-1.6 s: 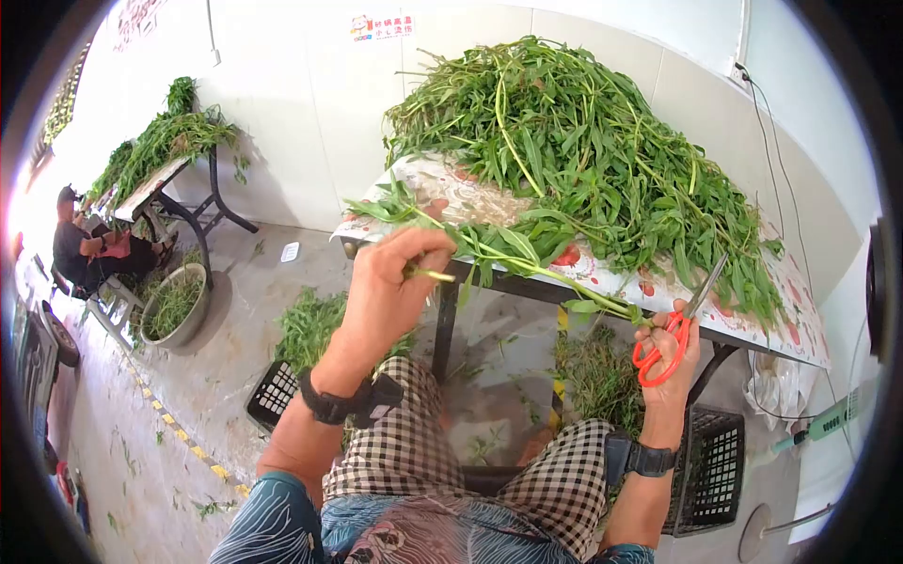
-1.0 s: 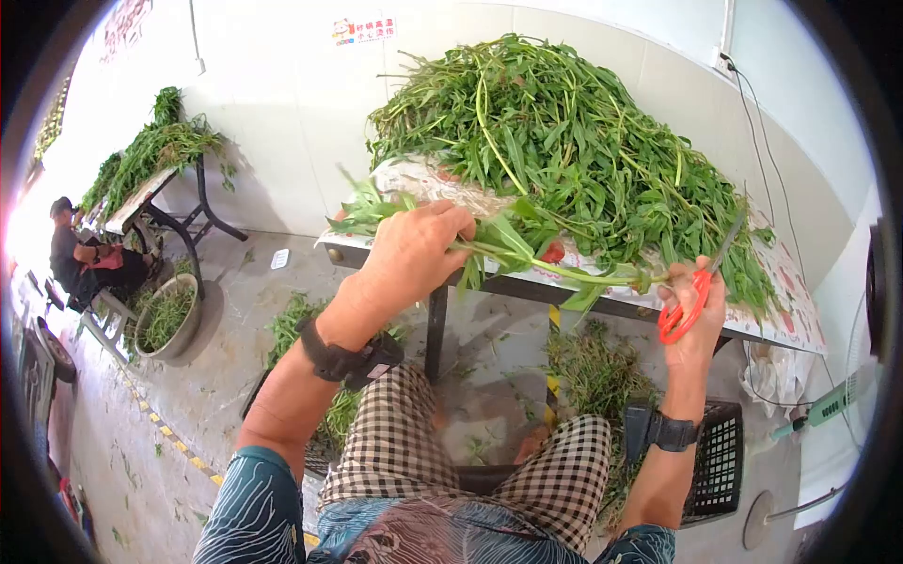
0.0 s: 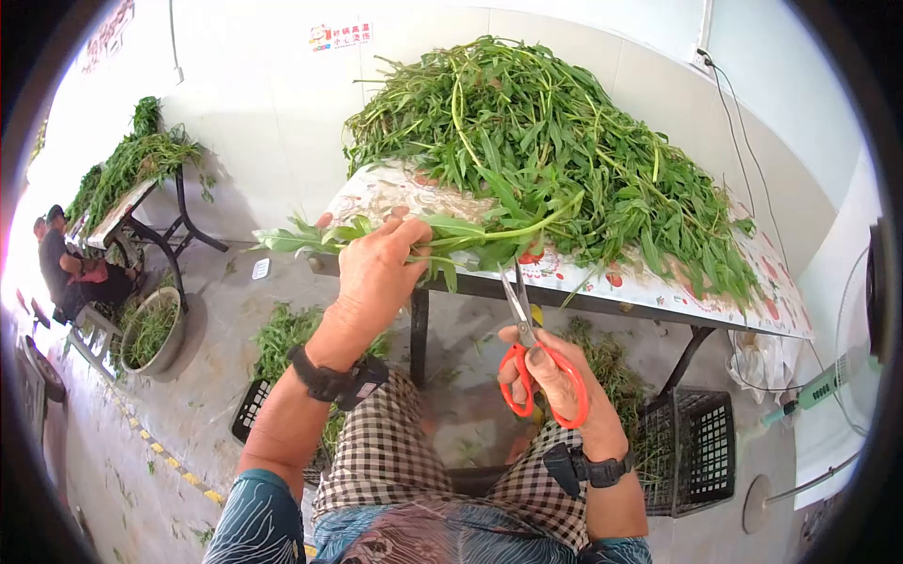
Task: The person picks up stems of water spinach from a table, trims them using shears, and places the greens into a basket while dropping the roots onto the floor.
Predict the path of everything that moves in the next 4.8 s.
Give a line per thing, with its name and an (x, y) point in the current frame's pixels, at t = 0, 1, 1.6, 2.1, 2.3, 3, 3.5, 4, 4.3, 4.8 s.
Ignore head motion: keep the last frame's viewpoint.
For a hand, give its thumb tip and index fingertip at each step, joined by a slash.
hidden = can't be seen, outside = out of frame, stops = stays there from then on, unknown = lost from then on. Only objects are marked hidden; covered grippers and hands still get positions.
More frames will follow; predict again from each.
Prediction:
red-handled shears: (529, 343) (509, 330) (501, 327) (503, 339) (507, 334) stops
bunch of leafy water spinach shoots: (346, 238) (346, 225) (350, 196) (360, 208) (359, 214) (358, 220) (361, 218) (367, 230) stops
curved water spinach stalk with broad leaves: (494, 235) (478, 254) (484, 250) (499, 252) (501, 255) (495, 253) (496, 255) (498, 259) stops
left hand: (418, 253)/(418, 241) (428, 256)/(432, 239) (436, 248)/(441, 240) (443, 248)/(446, 239) (448, 251)/(450, 241) (443, 252)/(445, 243) (443, 254)/(445, 246) (444, 258)/(448, 248) stops
right hand: (535, 346)/(507, 340) (504, 324)/(491, 324) (506, 321)/(483, 328) (496, 332)/(483, 339) (498, 332)/(487, 338) (488, 327)/(483, 337) (492, 326)/(486, 338) (514, 320)/(480, 327) (504, 324)/(482, 334) (494, 324)/(487, 339)

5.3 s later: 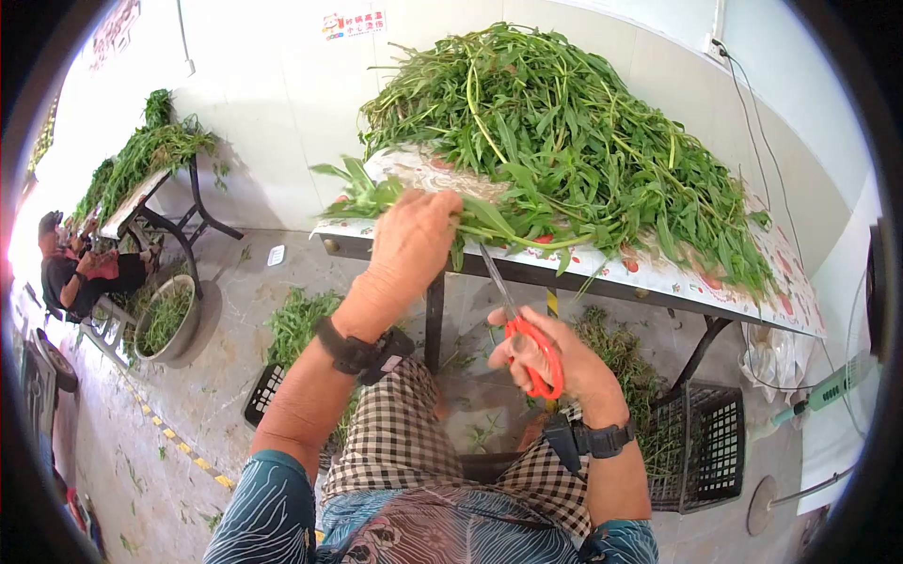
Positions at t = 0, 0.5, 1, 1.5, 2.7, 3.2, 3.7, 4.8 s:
red-handled shears: (515, 320) (595, 330) (582, 309) (534, 398) (585, 357) (561, 371) (563, 354) (589, 395)
bunch of leafy water spinach shoots: (375, 199) (386, 230) (511, 376) (489, 365) (509, 417) (483, 423) (496, 402) (305, 325)
left hand: (447, 223)/(451, 209) (448, 196)/(452, 179) (543, 315)/(547, 318) (466, 269)/(489, 275) (538, 392)/(545, 403) (529, 403)/(510, 432) (514, 389)/(518, 366) (282, 362)/(289, 363)
right hand: (511, 336)/(499, 328) (580, 335)/(568, 317) (568, 302)/(569, 292) (501, 410)/(505, 384) (554, 367)/(564, 332) (532, 390)/(535, 350) (535, 365)/(543, 333) (583, 384)/(579, 380)

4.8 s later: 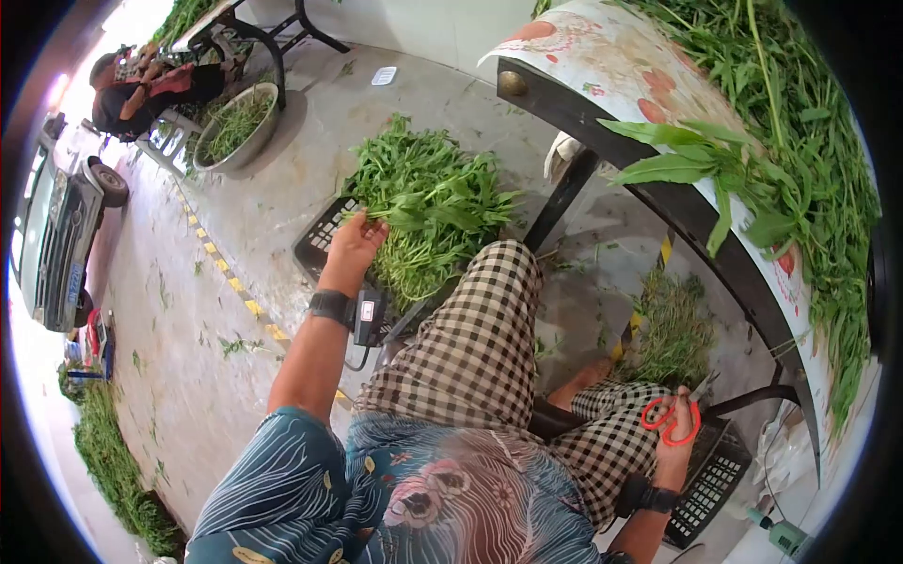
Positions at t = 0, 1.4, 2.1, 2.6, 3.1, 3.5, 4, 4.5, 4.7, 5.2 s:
red-handled shears: (681, 410) (677, 397) (685, 392) (704, 417) (810, 447) hidden hidden hidden hidden hidden
bunch of leafy water spinach shoots: (427, 206) (456, 174) (509, 167) stops
thick branching water spinach stem: hidden hidden hidden (864, 241) (864, 241) (864, 241) (864, 241) (868, 259) hidden hidden
left hand: (360, 209)/(368, 212) (444, 227)/(429, 222) (436, 230)/(436, 229) (639, 272)/(633, 267) (797, 253)/(811, 242) (768, 217)/(781, 201) stops
right hand: (685, 397)/(681, 386) (683, 381)/(676, 377) (681, 384)/(680, 373) (701, 423)/(690, 404) (798, 436)/(809, 418) unknown

